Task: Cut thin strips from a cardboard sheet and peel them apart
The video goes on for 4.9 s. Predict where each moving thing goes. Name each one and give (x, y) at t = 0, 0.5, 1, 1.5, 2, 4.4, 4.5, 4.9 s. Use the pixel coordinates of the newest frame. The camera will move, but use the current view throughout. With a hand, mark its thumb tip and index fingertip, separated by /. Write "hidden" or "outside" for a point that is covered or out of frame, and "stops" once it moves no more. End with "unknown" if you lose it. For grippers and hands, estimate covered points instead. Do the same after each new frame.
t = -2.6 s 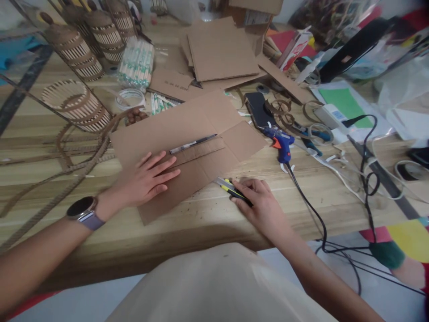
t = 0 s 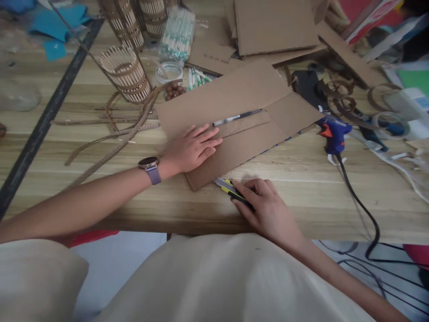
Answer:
yellow and black utility knife: (234, 193) (232, 197) (223, 201) (228, 207) (250, 207) (239, 162) (242, 160) (243, 159)
large cardboard sheet: (235, 123) (237, 121) (237, 121) (236, 123) (232, 126) (240, 99) stops
thin cardboard strip: hidden hidden hidden hidden (256, 157) (245, 108) (249, 100) (266, 63)
left hand: (215, 149)/(223, 141) (209, 148)/(222, 136) (208, 147)/(222, 136) (207, 147)/(220, 136) (202, 171)/(193, 151) (244, 131)/(237, 139) unknown
right hand: (236, 199)/(229, 181) (237, 204)/(228, 185) (230, 209)/(220, 191) (237, 215)/(225, 198) (312, 133)/(306, 124) (247, 168)/(244, 161) (248, 162)/(241, 163) (244, 161)/(245, 170)

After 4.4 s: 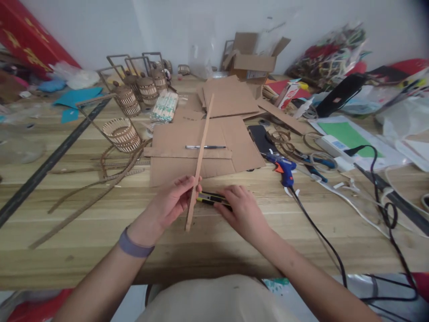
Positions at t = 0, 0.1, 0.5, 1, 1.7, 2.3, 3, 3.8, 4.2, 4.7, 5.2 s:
thin cardboard strip: (200, 161) (202, 156) (210, 134) (200, 139) (194, 155) (193, 162) (194, 160) (205, 159) (204, 158) (201, 158) (200, 158)
right hand: (216, 204)/(214, 198) (212, 199)/(210, 200) (206, 199)/(210, 207) (203, 210)/(204, 213) (211, 204)/(205, 205) (212, 204)/(207, 207) (212, 204)/(207, 208) (215, 203)/(210, 208) (214, 202)/(210, 206) stops

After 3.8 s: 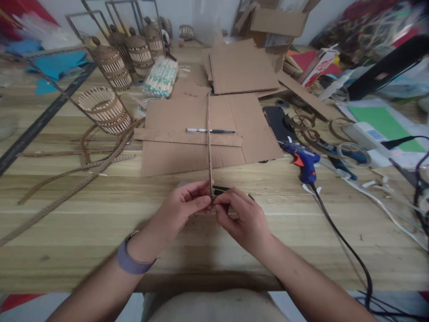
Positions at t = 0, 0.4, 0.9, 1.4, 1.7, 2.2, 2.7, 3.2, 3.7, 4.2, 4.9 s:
thin cardboard strip: (209, 146) (209, 145) (205, 144) (203, 145) (202, 146) (200, 148) (195, 150) (187, 151) (176, 124) (175, 124) (180, 123)
left hand: (216, 198)/(217, 184) (215, 201)/(217, 185) (213, 204)/(216, 188) (211, 207)/(214, 188) (211, 206)/(213, 186) (212, 207)/(213, 185) (212, 208)/(213, 183) (211, 210)/(207, 181) (216, 210)/(186, 161) (214, 212)/(188, 161) (211, 213)/(191, 162)

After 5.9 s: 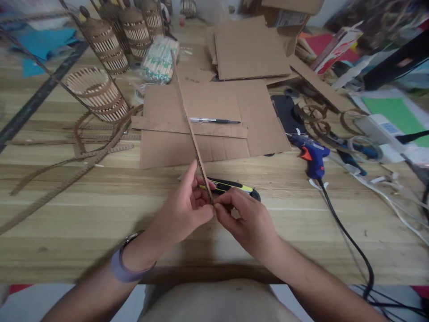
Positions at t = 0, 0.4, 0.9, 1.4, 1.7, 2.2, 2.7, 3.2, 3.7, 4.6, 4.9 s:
thin cardboard strip: (186, 116) (180, 114) (185, 112) (185, 113) (188, 111) (192, 111) (195, 111) (194, 114) (202, 139) (220, 140) (220, 139)
left hand: (219, 209)/(198, 159) (218, 206)/(198, 160) (218, 208)/(198, 161) (215, 205)/(195, 156) (216, 207)/(199, 158) (215, 206)/(201, 157) (214, 207)/(203, 157) (217, 209)/(199, 153) (216, 200)/(195, 156) (210, 203)/(209, 157) (214, 205)/(210, 157)

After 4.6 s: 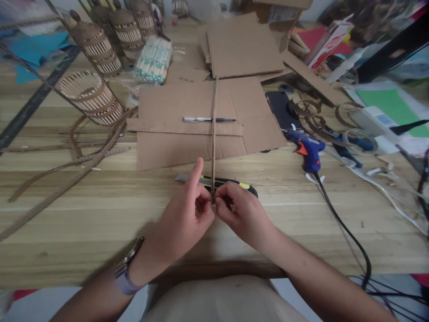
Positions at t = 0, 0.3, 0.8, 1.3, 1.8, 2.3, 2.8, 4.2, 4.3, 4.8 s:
thin cardboard strip: (214, 139) (215, 138) (222, 130) (205, 120) (201, 126) (197, 123) (195, 124) (200, 126) stops
left hand: (207, 201)/(203, 156) (211, 204)/(205, 156) (208, 194)/(198, 154) (202, 189)/(195, 155) (204, 198)/(208, 167) (202, 195)/(205, 168) (203, 193)/(208, 175) (204, 189)/(208, 195) (203, 190)/(207, 195) (210, 191)/(210, 195)
right hand: (220, 198)/(219, 205) (220, 199)/(220, 207) (221, 192)/(220, 198) (212, 191)/(205, 187) (213, 191)/(210, 194) (211, 191)/(204, 185) (212, 187)/(207, 187) (216, 187)/(213, 190) (215, 189)/(212, 188) (217, 188)/(209, 185)

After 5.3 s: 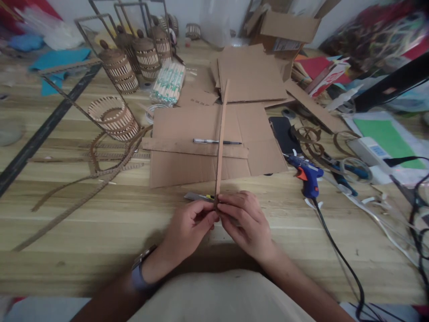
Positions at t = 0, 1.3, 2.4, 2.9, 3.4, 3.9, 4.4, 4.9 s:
thin cardboard strip: (221, 146) (220, 153) (226, 156) (225, 157) (224, 154) (219, 158) (220, 157) (227, 158)
right hand: (223, 213)/(215, 209) (224, 213)/(218, 213) (223, 212)/(219, 211) (233, 211)/(228, 213) (224, 215)/(219, 216) (229, 212)/(226, 217) (224, 213)/(221, 218) (229, 213)/(226, 219)

